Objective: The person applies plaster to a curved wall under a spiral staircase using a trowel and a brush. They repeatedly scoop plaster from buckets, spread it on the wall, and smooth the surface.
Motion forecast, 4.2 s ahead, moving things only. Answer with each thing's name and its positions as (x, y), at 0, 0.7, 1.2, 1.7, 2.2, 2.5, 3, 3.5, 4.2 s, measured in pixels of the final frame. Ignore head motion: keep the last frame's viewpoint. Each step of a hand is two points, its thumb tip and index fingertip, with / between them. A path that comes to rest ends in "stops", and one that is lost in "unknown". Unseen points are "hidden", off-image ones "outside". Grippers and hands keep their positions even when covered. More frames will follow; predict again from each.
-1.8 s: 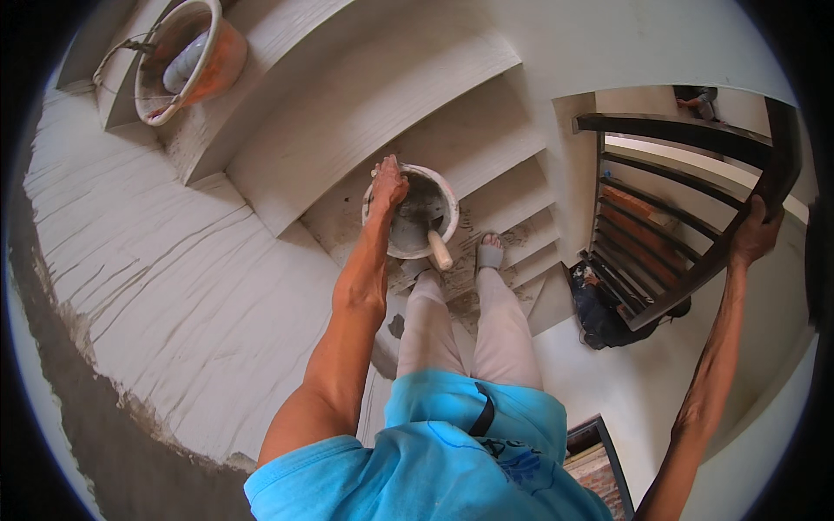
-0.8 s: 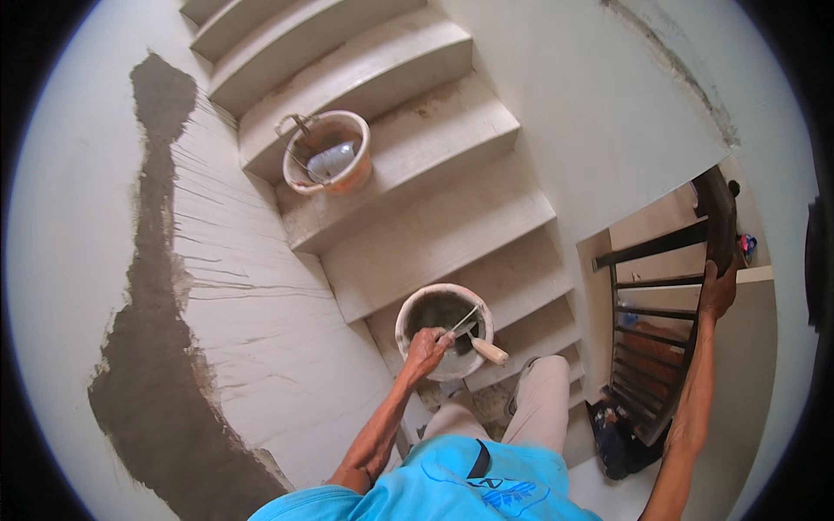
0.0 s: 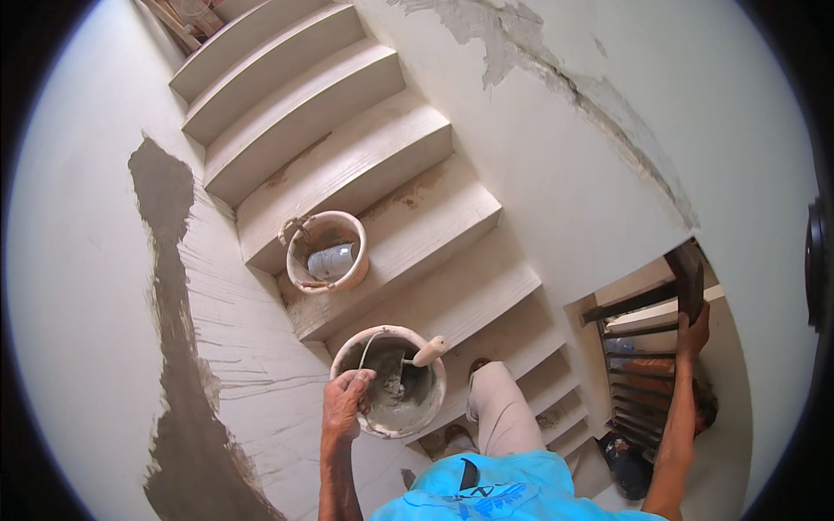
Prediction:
plaster bucket with trowel: (388, 380) (251, 215) (210, 130) (211, 104) (230, 75) (240, 86) (230, 74) (222, 82) (222, 82)
left hand: (365, 374)/(373, 379) (172, 196)/(196, 203) (193, 101)/(209, 116) (199, 72)/(211, 85) (211, 53)/(215, 59) (227, 72)/(230, 77) (231, 86)/(226, 78) unknown
right hand: (685, 317)/(703, 301) (621, 351)/(627, 324) unknown

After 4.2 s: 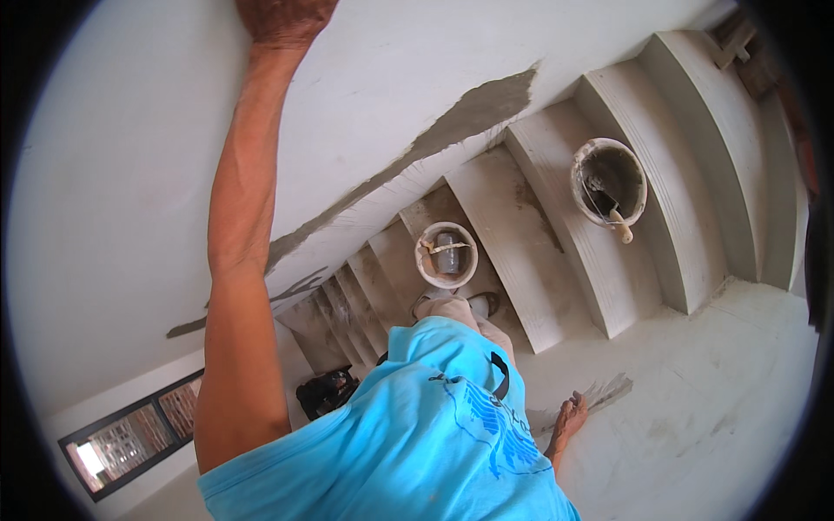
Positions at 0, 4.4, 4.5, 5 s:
rope-handled water bucket with bottle: (446, 255) (551, 267) (552, 270) (556, 278)
right hand: (568, 404)/(574, 396) (542, 285)/(545, 289) (547, 288)/(550, 291) (521, 317)/(527, 312)

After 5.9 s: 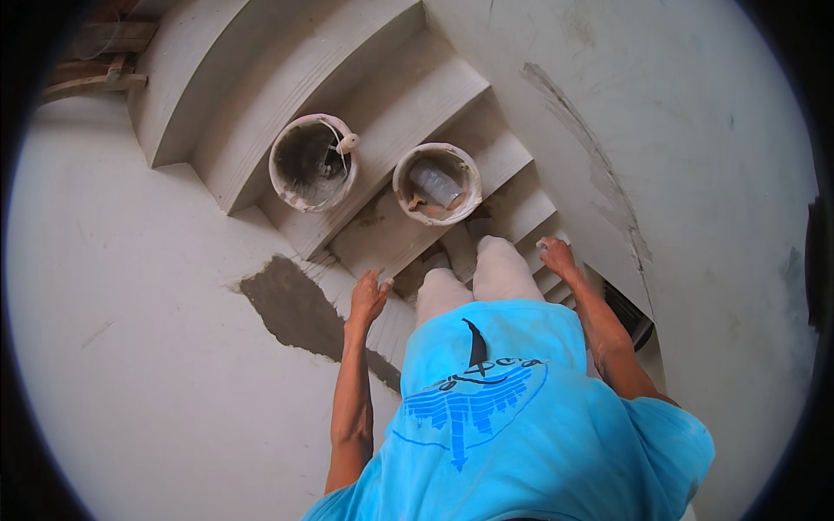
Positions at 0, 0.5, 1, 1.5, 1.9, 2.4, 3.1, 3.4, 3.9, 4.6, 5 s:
left hand: (390, 282)/(381, 270) (348, 241)/(337, 230) (391, 267)/(385, 256) (380, 281)/(379, 277) (386, 274)/(381, 270) (372, 235)/(370, 223) (395, 223)/(394, 218) (386, 208)/(391, 210) (400, 202)/(402, 204) (399, 209)/(400, 207) (395, 212)/(395, 211)
right hand: (544, 254)/(540, 244) (503, 254)/(500, 238) (433, 203)/(423, 193) (455, 198)/(457, 184) (471, 239)/(466, 232) (503, 234)/(497, 227) (446, 213)/(442, 212) (422, 206)/(421, 200) (421, 210)/(423, 207) (420, 203)/(422, 201) (428, 204)/(431, 204)

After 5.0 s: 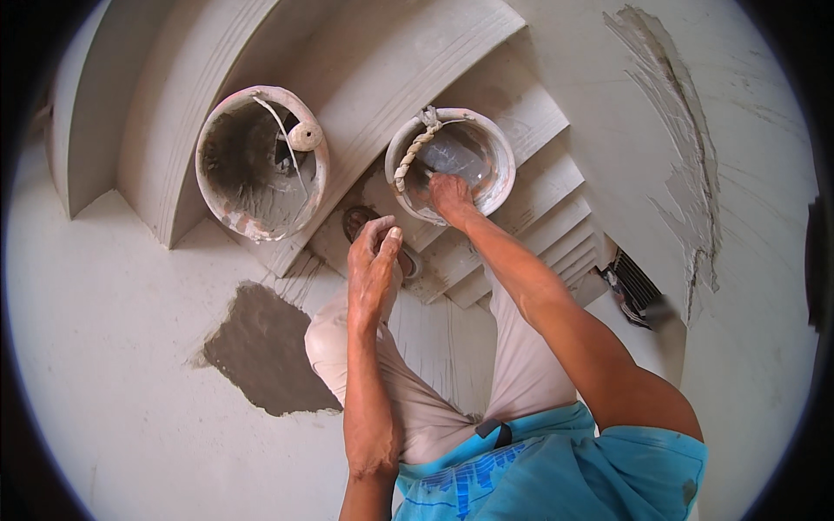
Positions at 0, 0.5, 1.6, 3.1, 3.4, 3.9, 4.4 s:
wooden-handled paintbrush: (429, 175) (478, 187) (641, 54) (490, 194) (448, 189) (459, 190) (641, 147)
left hand: (396, 233)/(393, 224) (392, 222)/(392, 214) (380, 202)/(380, 194) (372, 203)/(371, 194) (382, 214)/(380, 206) (384, 218)/(384, 206) (369, 203)/(367, 195)
right hand: (434, 187)/(437, 186) (492, 213)/(487, 209) (637, 87)/(620, 73) (514, 216)/(507, 203) (467, 202)/(462, 194) (481, 200)/(475, 192) (622, 190)/(620, 175)

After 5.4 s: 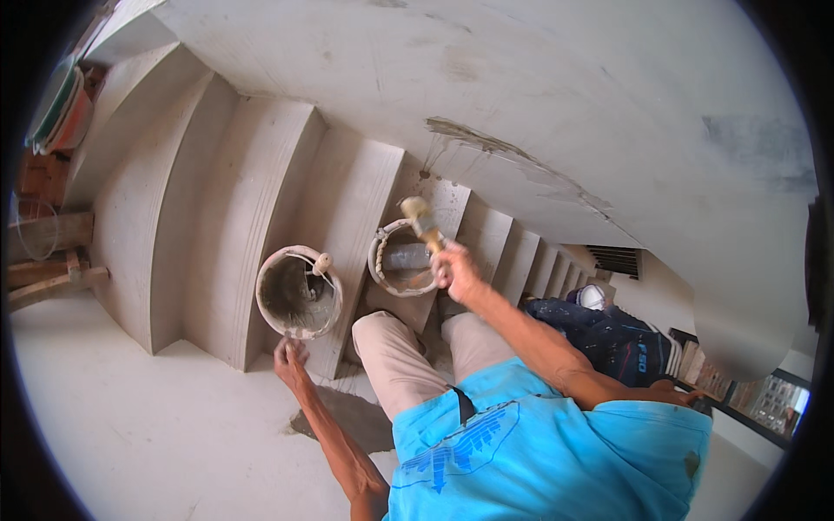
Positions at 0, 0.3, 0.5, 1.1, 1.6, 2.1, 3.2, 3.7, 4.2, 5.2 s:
wooden-handled paintbrush: (425, 227) (404, 291) (406, 297) (379, 320) (371, 339) (368, 349) (372, 350) (386, 345) (450, 296) (420, 249)
left hand: (288, 344)/(286, 338) (332, 387)/(332, 383) (349, 392)/(349, 390) (348, 370)/(347, 368) (353, 362)/(353, 362) (360, 355)/(358, 355) (371, 360)/(369, 360) (367, 358)/(364, 358) (338, 358)/(329, 353) (378, 282)/(372, 279)
right hand: (438, 255)/(431, 248) (421, 316)/(413, 314) (422, 323)/(416, 321) (406, 347)/(403, 348) (400, 358)/(399, 357) (400, 364)/(396, 359) (405, 361)/(398, 358) (421, 354)/(420, 351) (476, 311)/(474, 307) (433, 253)/(433, 246)

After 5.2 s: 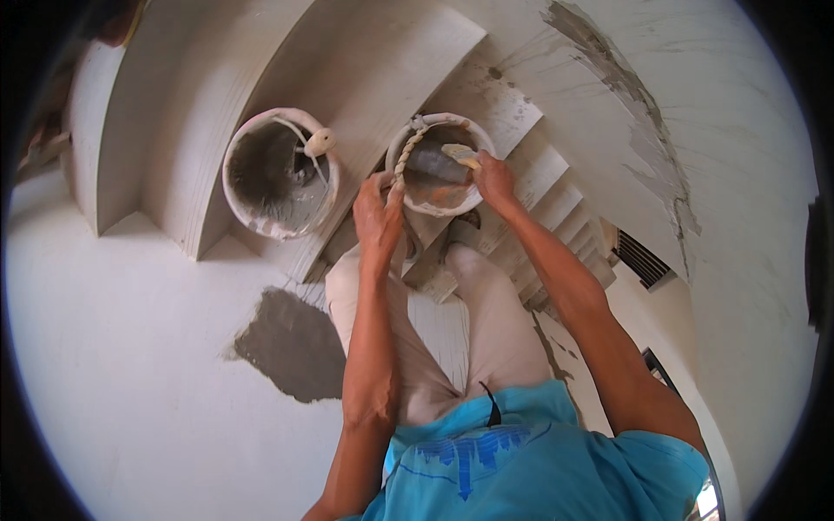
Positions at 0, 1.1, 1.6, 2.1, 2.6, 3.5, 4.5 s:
wooden-handled paintbrush: (464, 158) (476, 165) (599, 130) (652, 177) (586, 74) (474, 154) (535, 199)
left hand: (399, 186)/(392, 179) (410, 190)/(410, 185) (416, 178)/(414, 171) (421, 173)/(417, 168) (416, 174)/(414, 169) (408, 172)/(408, 168) (415, 164)/(412, 161)
right hand: (478, 169)/(482, 162) (483, 195)/(481, 198) (591, 168)/(586, 171) (630, 193)/(628, 195) (578, 107)/(568, 107) (492, 176)/(494, 170) (529, 227)/(525, 223)

